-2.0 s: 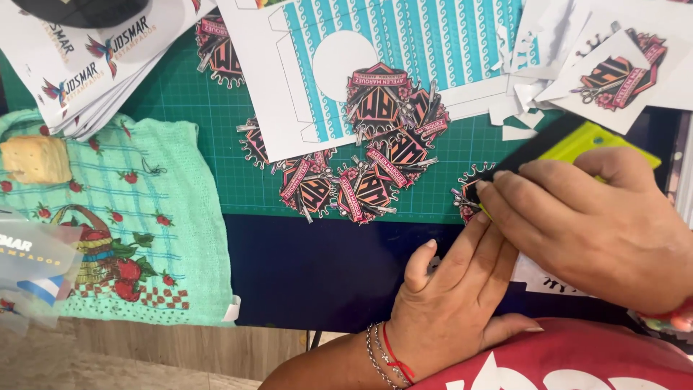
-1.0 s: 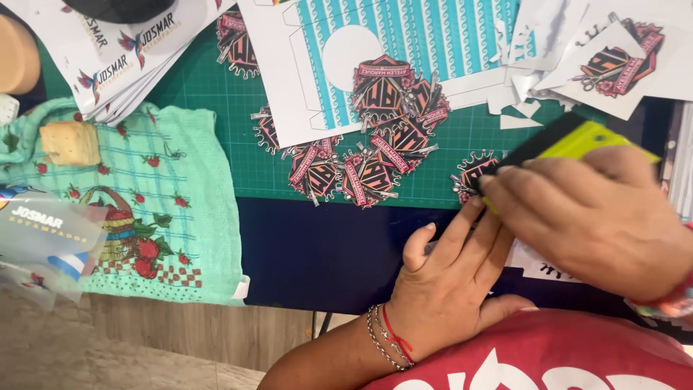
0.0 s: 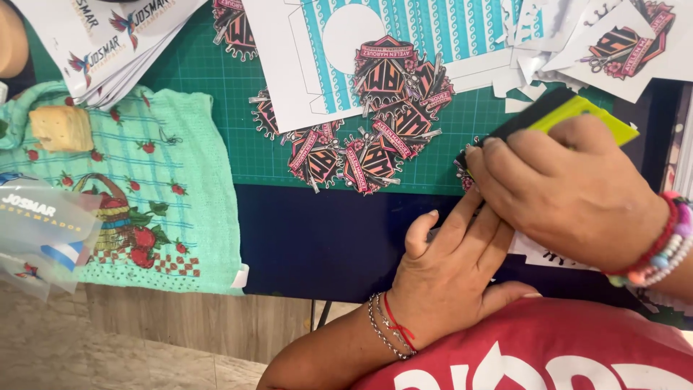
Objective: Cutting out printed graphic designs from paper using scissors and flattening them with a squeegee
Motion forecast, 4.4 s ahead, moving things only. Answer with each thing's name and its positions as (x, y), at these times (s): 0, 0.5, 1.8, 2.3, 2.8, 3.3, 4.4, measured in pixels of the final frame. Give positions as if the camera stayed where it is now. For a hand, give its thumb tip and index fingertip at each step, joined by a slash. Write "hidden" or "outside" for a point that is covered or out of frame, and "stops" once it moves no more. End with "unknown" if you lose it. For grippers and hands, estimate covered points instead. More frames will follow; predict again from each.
yellow-green squeegee with black edge: (558, 133) (568, 147) (568, 175) (589, 170) (606, 165) stops
cut-out pink and black crown logo: (474, 166) (474, 166) (474, 166) (474, 166) (487, 173) (476, 181) (464, 196)
left hand: (541, 291)/(515, 213) (543, 291)/(519, 211) (540, 293)/(516, 211) (473, 211)/(446, 171) (477, 196)/(458, 183) (446, 193)/(439, 170) (454, 199)/(444, 201)
right hand: (484, 172)/(474, 152) (511, 184)/(490, 162) (544, 210)/(517, 166) (528, 178)/(539, 133) (475, 199)/(484, 151) (491, 180)/(473, 145) (476, 208)/(462, 140)

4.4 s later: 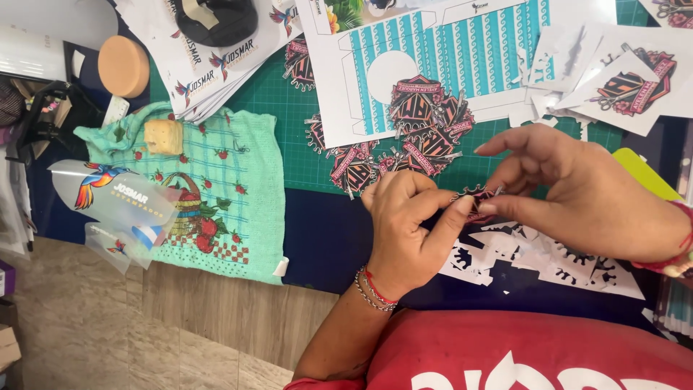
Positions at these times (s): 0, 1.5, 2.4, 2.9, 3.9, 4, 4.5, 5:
cut-out pink and black crown logo: (479, 204) (414, 180) hidden hidden hidden hidden hidden hidden
white paper square with crown logo: (624, 92) (628, 91) (559, 235) (601, 163) (591, 134) (590, 136) (602, 146) (613, 154)
large dark-handled scissors: outside outside outside outside (616, 183) (619, 183) (629, 188) (648, 188)
left hand: (466, 201)/(459, 205) (407, 192)/(397, 179) (539, 231)/(535, 186) (575, 182)/(591, 135) (595, 173)/(573, 117) (597, 174)/(576, 118) (609, 184)/(586, 127) (620, 193)/(600, 137)
right hand: (488, 214)/(479, 156) (622, 140)/(649, 39) outside/(668, 211) outside (666, 320)/(574, 206) (668, 322)/(579, 201) (664, 319)/(585, 223) (675, 318)/(657, 281)

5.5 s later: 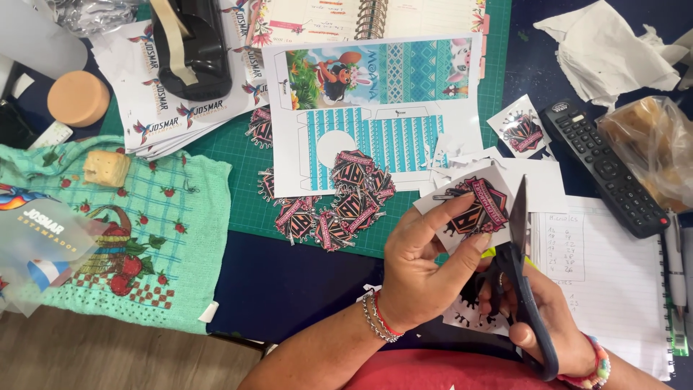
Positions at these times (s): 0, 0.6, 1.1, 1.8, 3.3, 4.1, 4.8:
white paper square with crown logo: (472, 207) (473, 205) (474, 208) (478, 210) (471, 197) (476, 202) (486, 207)
left hand: (480, 242)/(466, 202) (479, 240)/(467, 197) (480, 239)/(478, 199) (484, 244)/(480, 201) (476, 231)/(454, 196) (467, 231)/(464, 197) (475, 238)/(473, 202)
right hand: (522, 330)/(477, 269) (529, 328)/(481, 270) (535, 330)/(480, 265) (534, 328)/(482, 268) (516, 322)/(492, 280) stops

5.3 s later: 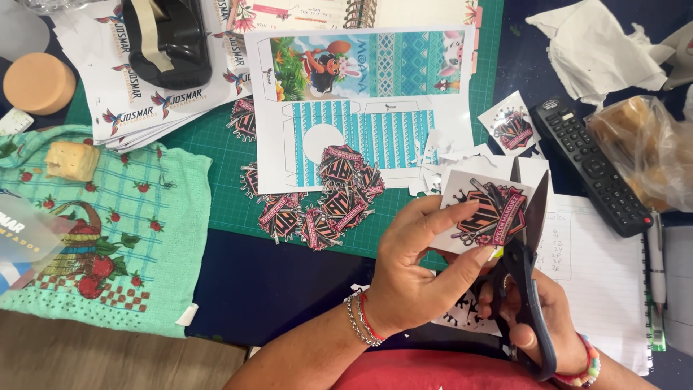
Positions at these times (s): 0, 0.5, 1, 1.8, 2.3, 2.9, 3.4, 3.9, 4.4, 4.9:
white paper square with crown logo: (486, 216) (490, 214) (490, 218) (485, 214) (490, 216) (466, 216) (460, 217) (467, 222) (487, 227) (510, 236)
large dark-handled scissors: (522, 257) (524, 257) (525, 256) (522, 258) (527, 260) (524, 272) (521, 277) (522, 273) (530, 262) (549, 256)
left hand: (485, 252)/(473, 207) (482, 251)/(475, 210) (489, 254)/(479, 212) (478, 247)/(471, 205) (478, 243)/(485, 216) (444, 237)/(464, 214) (434, 239)/(459, 219) (459, 241)/(471, 217) (487, 260)/(482, 207) (495, 265)/(500, 219)
right hand: (522, 335)/(519, 312) (519, 331)/(505, 305) (527, 332)/(505, 294) (522, 332)/(494, 285) (539, 336)/(490, 268) (551, 336)/(490, 284) (548, 340)/(494, 283) (554, 332)/(513, 310) (553, 337)/(493, 275) (549, 339)/(510, 309)

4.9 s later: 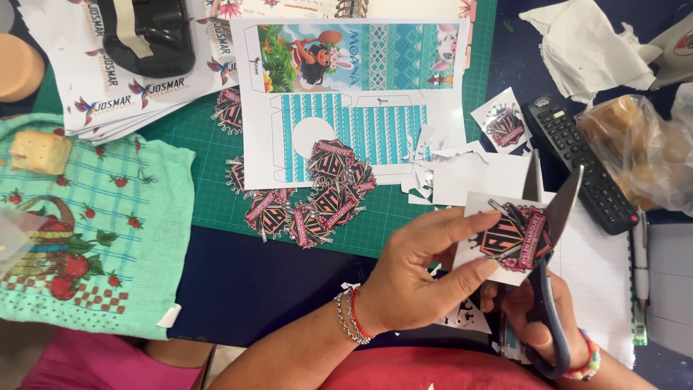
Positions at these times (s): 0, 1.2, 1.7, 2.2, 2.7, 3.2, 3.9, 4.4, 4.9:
white paper square with crown logo: (506, 235) (471, 223) (442, 194) (453, 192) (440, 192) (443, 198) (447, 203) stops
large dark-handled scissors: (541, 255) (541, 241) (496, 263) (527, 241) (501, 255) (490, 262) stops
left hand: (490, 265)/(495, 218) (464, 237)/(467, 216) (446, 213)/(443, 197) (450, 214)/(436, 180) (439, 205)/(436, 185) (456, 220)/(446, 184) (458, 222)/(450, 191) (459, 222)/(448, 190) (462, 227)/(451, 196)
right hand: (542, 339)/(501, 307) (536, 326)/(494, 259) (513, 336)/(462, 270) (532, 314)/(485, 248) (519, 326)/(464, 261) (507, 332)/(459, 264) (501, 334)/(469, 295) (502, 333)/(472, 298) (507, 338)/(467, 268)

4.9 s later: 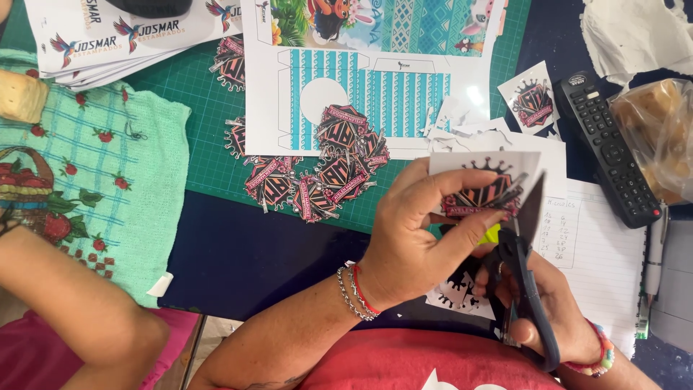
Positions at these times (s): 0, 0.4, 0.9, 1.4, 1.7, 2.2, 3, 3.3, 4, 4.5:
white paper square with crown logo: (483, 188) (488, 196) (501, 198) (508, 201) (493, 194) (499, 179) (500, 179) (499, 181) (505, 185) (511, 199)
large dark-handled scissors: (515, 249) (524, 250) (538, 250) (542, 250) (527, 252) (515, 257) (514, 256) (514, 256) (517, 258) (536, 261)
left hand: (496, 213)/(488, 178) (498, 225)/(491, 186) (497, 224)/(501, 197) (506, 236)/(497, 208) (495, 218)/(480, 172) (480, 208)/(475, 174) (482, 207)/(485, 176) (485, 208)/(485, 176) (490, 217)/(490, 188) (492, 224)/(496, 199)
right hand: (525, 332)/(480, 254) (526, 334)/(486, 264) (537, 331)/(491, 250) (532, 328)/(506, 285) (522, 332)/(481, 257) (517, 338)/(473, 269) (523, 338)/(479, 261) (521, 337)/(477, 261) (524, 338)/(477, 260) (542, 349)/(490, 256)

